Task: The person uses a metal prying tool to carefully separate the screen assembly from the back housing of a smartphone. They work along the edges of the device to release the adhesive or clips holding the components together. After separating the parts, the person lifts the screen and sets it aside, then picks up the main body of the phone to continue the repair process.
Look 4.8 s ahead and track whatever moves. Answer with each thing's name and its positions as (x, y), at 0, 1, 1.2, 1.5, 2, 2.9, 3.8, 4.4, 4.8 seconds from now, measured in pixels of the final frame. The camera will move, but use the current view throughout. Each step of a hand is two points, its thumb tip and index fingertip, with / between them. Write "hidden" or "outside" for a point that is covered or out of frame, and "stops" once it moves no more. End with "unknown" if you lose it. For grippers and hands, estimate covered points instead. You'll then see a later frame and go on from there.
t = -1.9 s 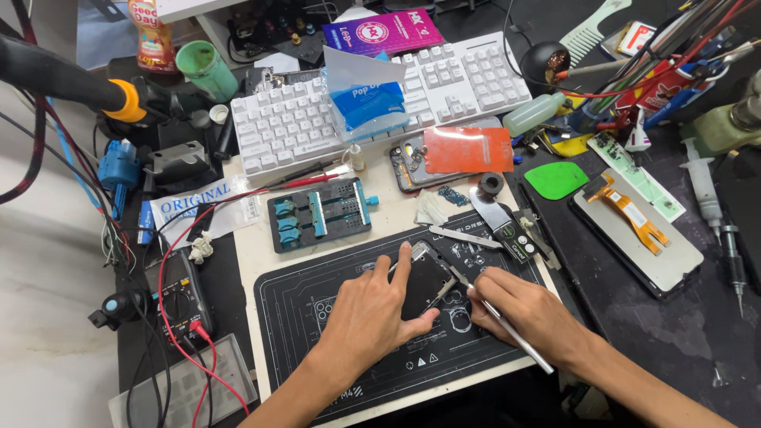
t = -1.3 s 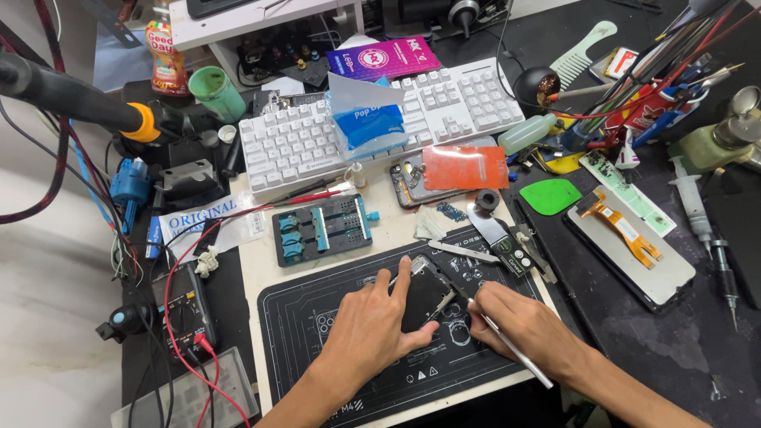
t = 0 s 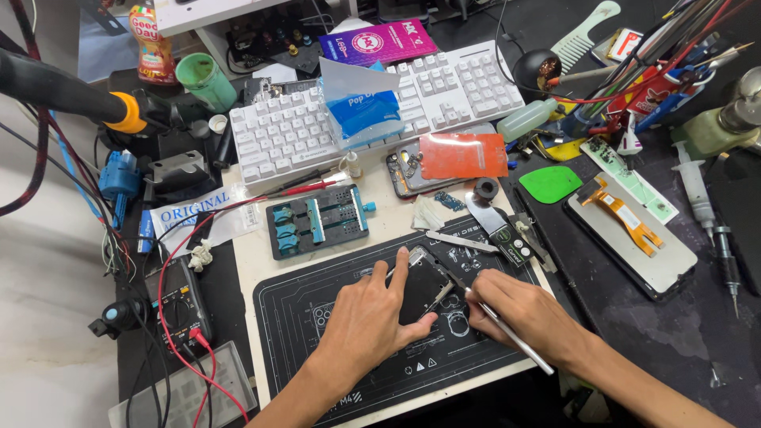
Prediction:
right hand: (472, 315)/(483, 301) (472, 316)/(481, 302) (473, 316)/(482, 304) (473, 317)/(482, 305) (472, 312)/(477, 297) (471, 317)/(475, 296) (476, 314)/(474, 295) (475, 313)/(472, 295) (475, 306)/(475, 287)

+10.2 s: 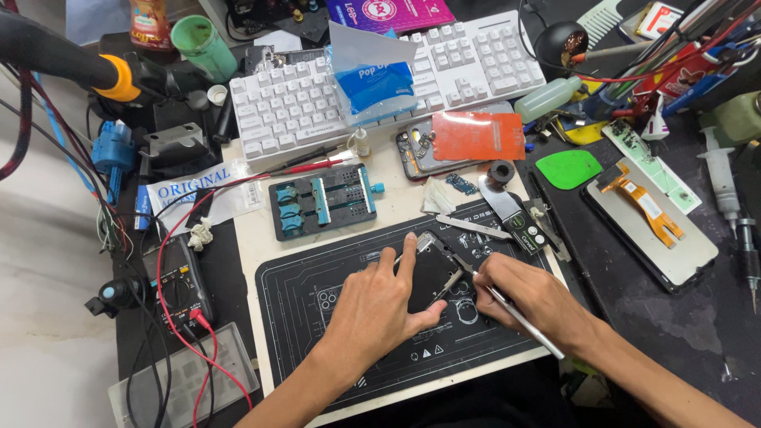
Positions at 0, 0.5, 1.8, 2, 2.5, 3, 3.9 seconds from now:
black smartphone frame: (426, 275) (425, 276) (424, 277) (423, 278) (426, 276) (436, 274) (604, 320)
silver pen-shaped metal prying tool: (509, 307) (507, 303) (486, 288) (487, 288) (487, 286) (538, 304) outside
left hand: (446, 312)/(405, 237) (446, 312)/(405, 236) (444, 311)/(403, 239) (444, 310)/(403, 238) (444, 308)/(406, 235) (448, 308)/(415, 234) (604, 357)/(606, 271)
right hand: (475, 300)/(484, 285) (475, 298)/(486, 285) (457, 277)/(468, 264) (461, 281)/(469, 268) (462, 277)/(471, 263) (496, 279)/(493, 253) outside

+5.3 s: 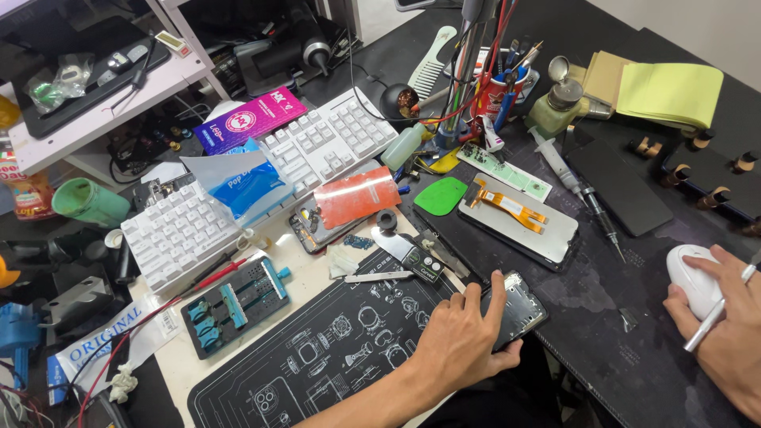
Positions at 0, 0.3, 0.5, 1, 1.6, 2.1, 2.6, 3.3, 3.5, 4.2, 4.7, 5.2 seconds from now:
black smartphone frame: (508, 313) (508, 314) (508, 314) (505, 315) (438, 291) (421, 296) (387, 316) (372, 314) (374, 315) (361, 313) (325, 308) (315, 309)
silver pen-shaped metal prying tool: (722, 307) (720, 309) (711, 311) (691, 332) (516, 269) (459, 261) (416, 287) (420, 274) (432, 258) (430, 280) (371, 212) (357, 184)
white computer mouse: (698, 282) (697, 282) (681, 281) (677, 281) (660, 280) (660, 280) (660, 280) (660, 280) (660, 280) (660, 280) hidden hidden
left hand: (517, 347)/(491, 275) (519, 347)/(492, 275) (519, 348)/(492, 276) (513, 351)/(485, 276) (461, 323)/(413, 249) (438, 322)/(396, 258) (408, 342)/(360, 279) (405, 338)/(344, 277) (403, 341)/(345, 279) (391, 331)/(333, 279) (353, 313)/(292, 274) (348, 314)/(287, 271)
right hand: (673, 292)/(700, 270) (669, 291)/(695, 266) (659, 293)/(691, 266) (644, 297)/(655, 288) (471, 265)/(463, 241) (428, 260)/(434, 255) (400, 282)/(397, 267) (382, 264)/(391, 260) (390, 248)/(399, 258) (386, 279)/(393, 273) (336, 234)/(357, 207) (331, 217)/(346, 173)

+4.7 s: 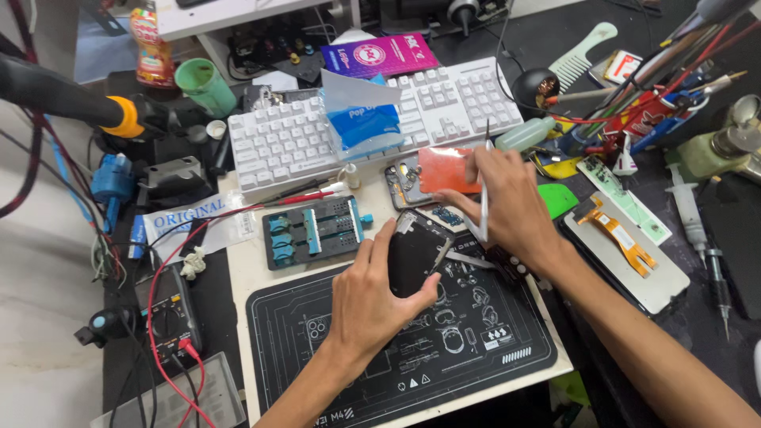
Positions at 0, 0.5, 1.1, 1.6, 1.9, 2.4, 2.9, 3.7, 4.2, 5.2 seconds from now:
black smartphone frame: (410, 264) (404, 262) (409, 263) (409, 264) (409, 264) (400, 281) (401, 278) (419, 301) (408, 302) (404, 295)
silver pen-shaped metal prying tool: (485, 188) (472, 156) (470, 159) (470, 163) (471, 163) (471, 160) (472, 164) (477, 246) (513, 165) (463, 166)
left hand: (437, 279)/(389, 220) (436, 279)/(388, 216) (436, 284)/(391, 221) (436, 284)/(390, 222) (435, 285)/(388, 222) (428, 281)/(413, 237) (398, 251)/(397, 237) (420, 273)/(407, 256) (410, 271)/(399, 255) (402, 263)/(393, 251)
right hand: (441, 198)/(472, 178) (435, 180)/(464, 142) (431, 182)/(462, 134) (436, 179)/(462, 138) (434, 179)/(464, 131) (434, 176)/(462, 132) (437, 170)/(456, 129) (445, 239)/(451, 237) (488, 139)/(488, 146) (438, 162)/(444, 154)

